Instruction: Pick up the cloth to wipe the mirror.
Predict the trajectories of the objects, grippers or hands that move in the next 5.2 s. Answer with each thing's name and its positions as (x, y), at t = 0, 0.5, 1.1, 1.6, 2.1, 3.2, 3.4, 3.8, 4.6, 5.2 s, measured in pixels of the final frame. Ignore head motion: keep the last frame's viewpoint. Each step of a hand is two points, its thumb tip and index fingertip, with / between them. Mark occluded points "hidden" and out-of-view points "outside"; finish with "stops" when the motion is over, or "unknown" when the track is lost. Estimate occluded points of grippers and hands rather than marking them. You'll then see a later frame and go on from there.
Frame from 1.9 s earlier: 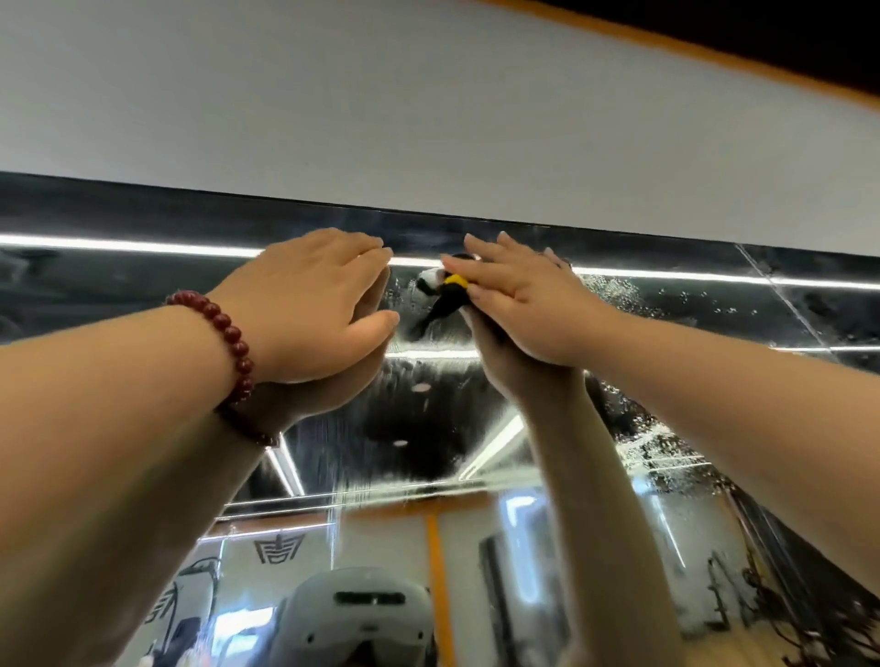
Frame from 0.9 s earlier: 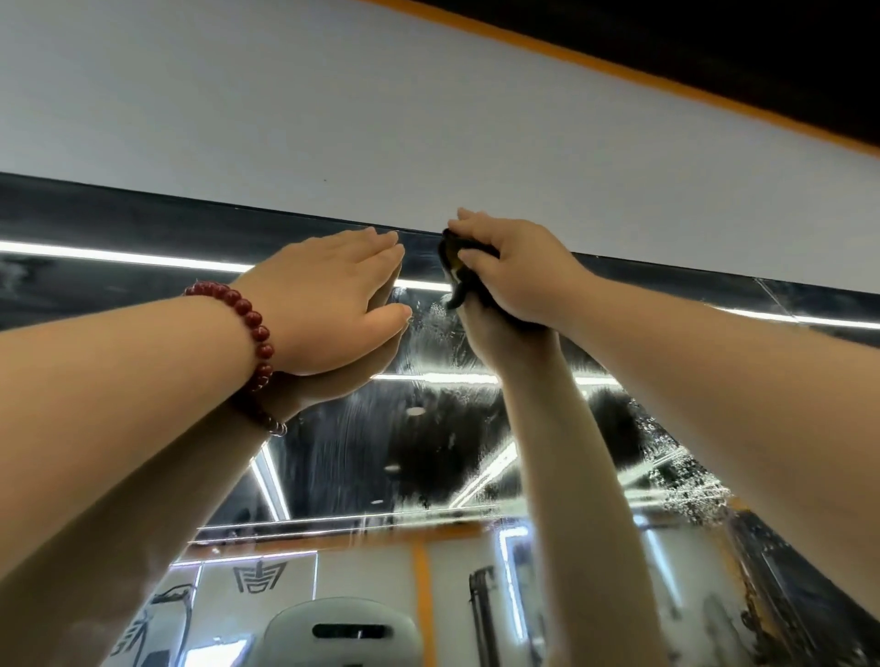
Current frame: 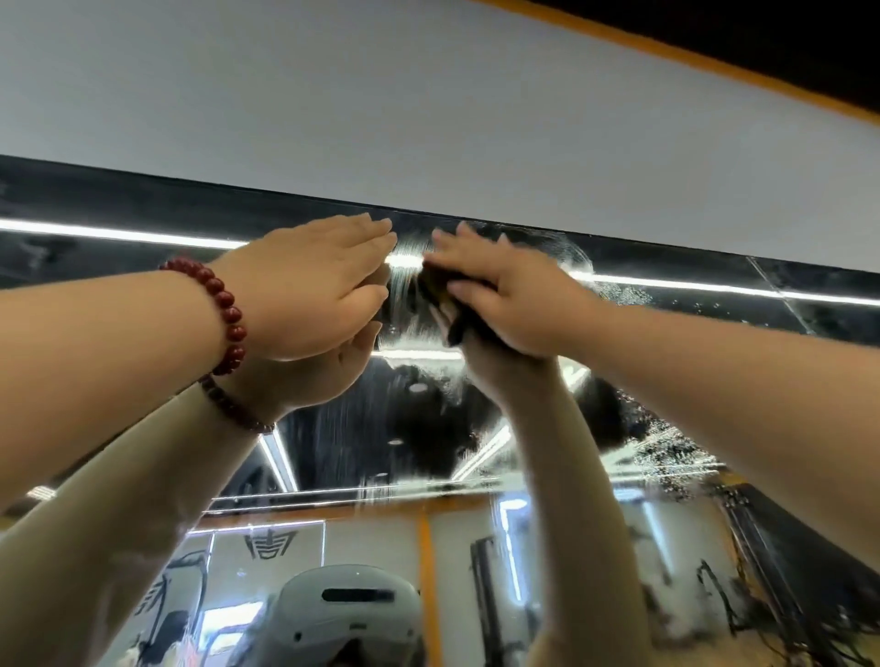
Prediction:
gray and yellow cloth: (461, 292) (474, 379) (487, 456) (510, 474) (523, 482) (522, 396) (532, 649) (514, 472) (563, 478) (553, 375)
left hand: (388, 280)/(400, 221) (387, 313)/(402, 248) (404, 359)/(420, 281) (434, 371)/(436, 291) (447, 402)/(444, 312) (457, 495)/(443, 391) (451, 565)/(434, 445) (445, 588)/(430, 469) (513, 538)/(481, 420) (599, 364)/(512, 379)
right hand: (454, 281)/(418, 244) (458, 358)/(412, 320) (484, 451)/(422, 416) (505, 471)/(439, 434) (501, 507)/(444, 457) (534, 393)/(492, 335) outside/(481, 627) (514, 501)/(469, 439) (570, 490)/(540, 390) (581, 409)/(570, 329)

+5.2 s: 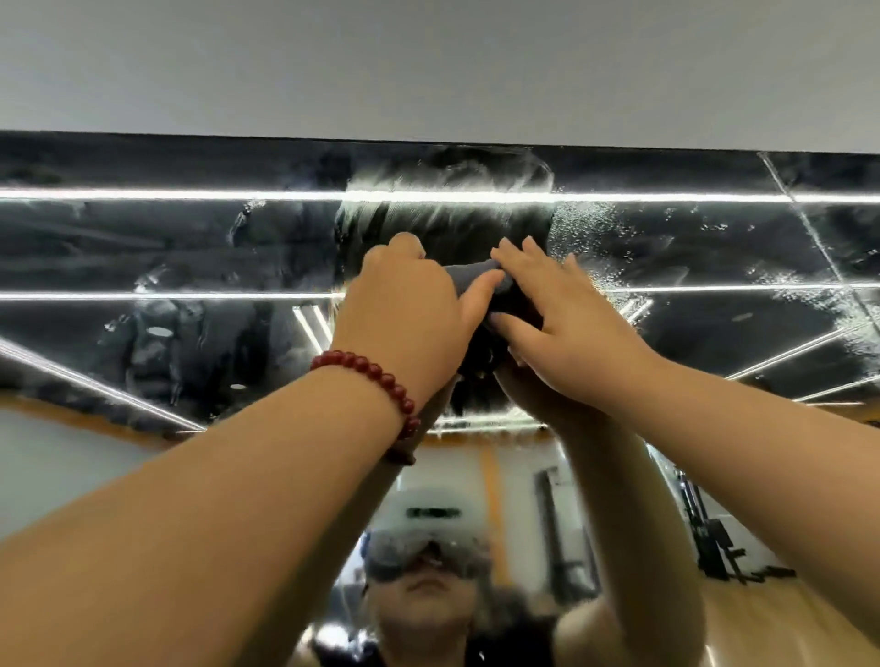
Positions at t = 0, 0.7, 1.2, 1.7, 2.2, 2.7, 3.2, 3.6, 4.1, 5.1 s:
gray and yellow cloth: (465, 281) (476, 236) (493, 200) (421, 142) (505, 187) (574, 188) (543, 141) (608, 162) (693, 217) (721, 164)
left hand: (486, 265)/(434, 286) (492, 263)/(513, 212) (512, 233)/(536, 196) (432, 157)/(446, 129) (523, 222)/(548, 184) (589, 211)/(609, 181) (563, 157)/(569, 134) (628, 181)/(634, 155) (719, 235)/(732, 207) (742, 171)/(747, 144)
right hand: (492, 310)/(490, 239) (533, 237)/(524, 190) (558, 211)/(556, 160) (554, 216)/(548, 168) (572, 217)/(558, 169) (634, 214)/(625, 168) (670, 214)/(648, 161) (717, 234)/(700, 184) (749, 231)/(729, 182) (812, 233)/(794, 223)

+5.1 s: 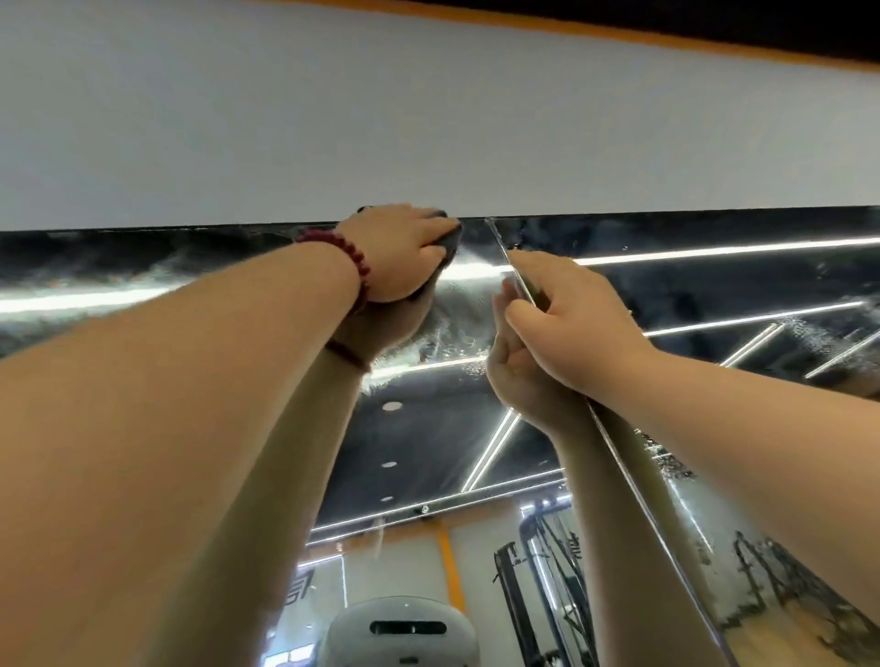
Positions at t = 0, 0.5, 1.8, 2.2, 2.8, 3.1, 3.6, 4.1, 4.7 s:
gray and yellow cloth: (429, 231) (506, 286) (348, 277) (392, 310) (568, 424) (482, 394) (435, 449) (139, 338) (143, 315)
left hand: (444, 237)/(457, 209) (520, 292)/(540, 269) (377, 297)/(389, 269) (416, 329)/(428, 284) (624, 492)/(651, 422) (520, 434)/(541, 366) (471, 504)/(512, 421) (157, 367)/(192, 306) (216, 359)/(257, 293)
right hand: (511, 300)/(497, 289) (521, 338)/(524, 273) (562, 488)/(579, 369) (547, 499)/(570, 384) (614, 575)/(621, 442) (633, 631)/(623, 473) (544, 562)/(537, 430) (293, 532)/(325, 391) (302, 475)/(328, 376)

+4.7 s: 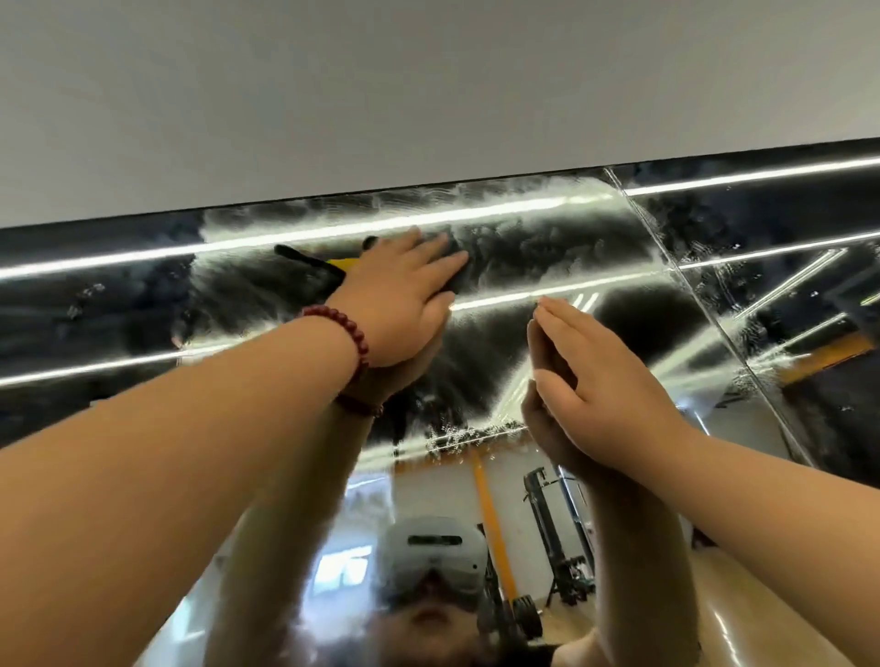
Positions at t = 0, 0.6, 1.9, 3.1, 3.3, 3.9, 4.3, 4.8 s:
gray and yellow cloth: (399, 261) (457, 272) (365, 364) (273, 408) (253, 380) (467, 438) (544, 441) (595, 424)
left hand: (456, 290)/(468, 242) (491, 292)/(513, 250) (414, 418)/(450, 365) (311, 471)/(345, 413) (294, 403)/(315, 344) (527, 484)/(543, 410) (595, 490)/(601, 425) (651, 469)/(649, 405)
right hand: (533, 362)/(530, 300) (558, 378)/(548, 314) (444, 423)/(452, 329) (371, 478)/(396, 371) (395, 486)/(411, 376) (580, 474)/(592, 371) (660, 519)/(656, 410) (714, 492)/(713, 388)

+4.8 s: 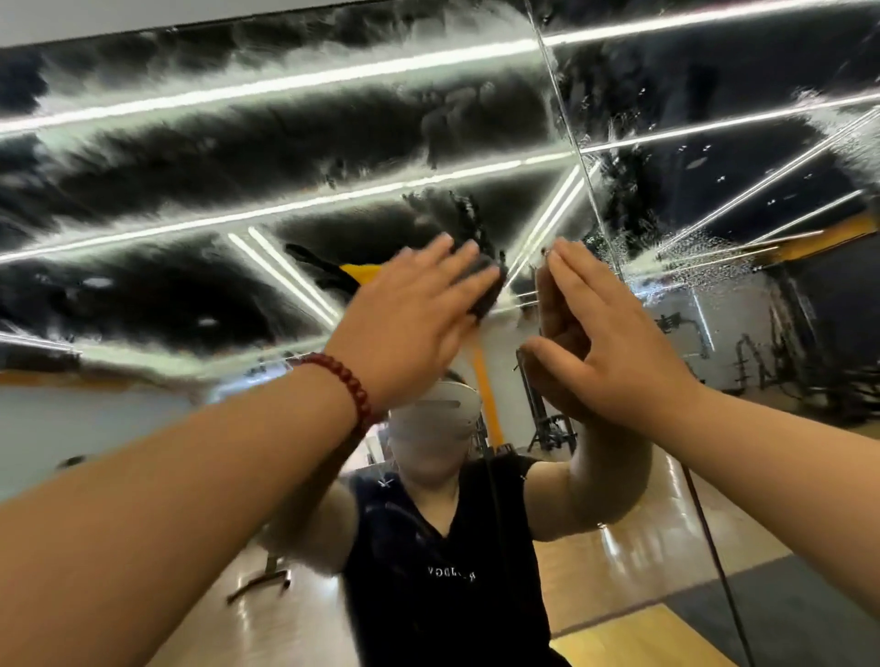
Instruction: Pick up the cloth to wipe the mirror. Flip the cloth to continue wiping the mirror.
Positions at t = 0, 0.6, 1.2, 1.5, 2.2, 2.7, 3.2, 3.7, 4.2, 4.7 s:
gray and yellow cloth: (429, 279) (451, 242) (546, 249) (582, 277) (552, 344) (627, 541) outside outside outside outside
left hand: (468, 317)/(488, 262) (498, 268)/(504, 226) (581, 275)/(603, 227) (609, 323)/(625, 285) (596, 386)/(592, 339) (670, 566)/(639, 462) outside outside outside outside
right hand: (523, 337)/(547, 245) (579, 346)/(601, 259) (614, 341)/(647, 263) (617, 348)/(641, 280) (619, 375)/(630, 294) (629, 500)/(620, 478) outside outside outside outside

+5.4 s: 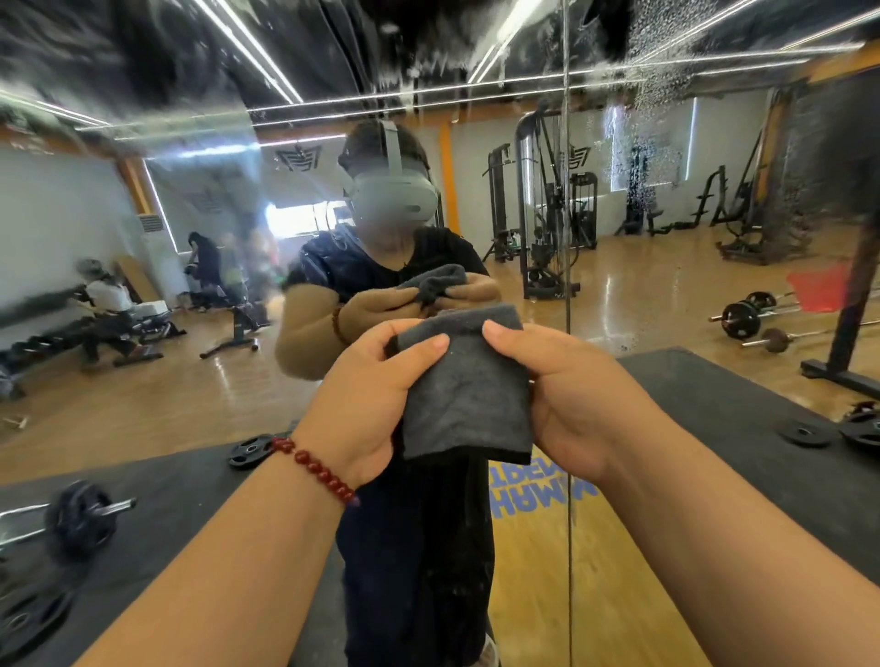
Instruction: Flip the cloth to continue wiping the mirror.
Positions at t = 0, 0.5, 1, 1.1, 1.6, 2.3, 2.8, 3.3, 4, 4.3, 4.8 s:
gray and yellow cloth: (466, 392) (485, 150) outside outside outside outside outside outside outside outside outside
left hand: (446, 338)/(448, 328) (388, 138)/(374, 84) outside outside outside outside outside outside outside outside outside
right hand: (481, 330)/(462, 330) (520, 77)/(519, 101) outside outside outside outside outside outside outside outside outside

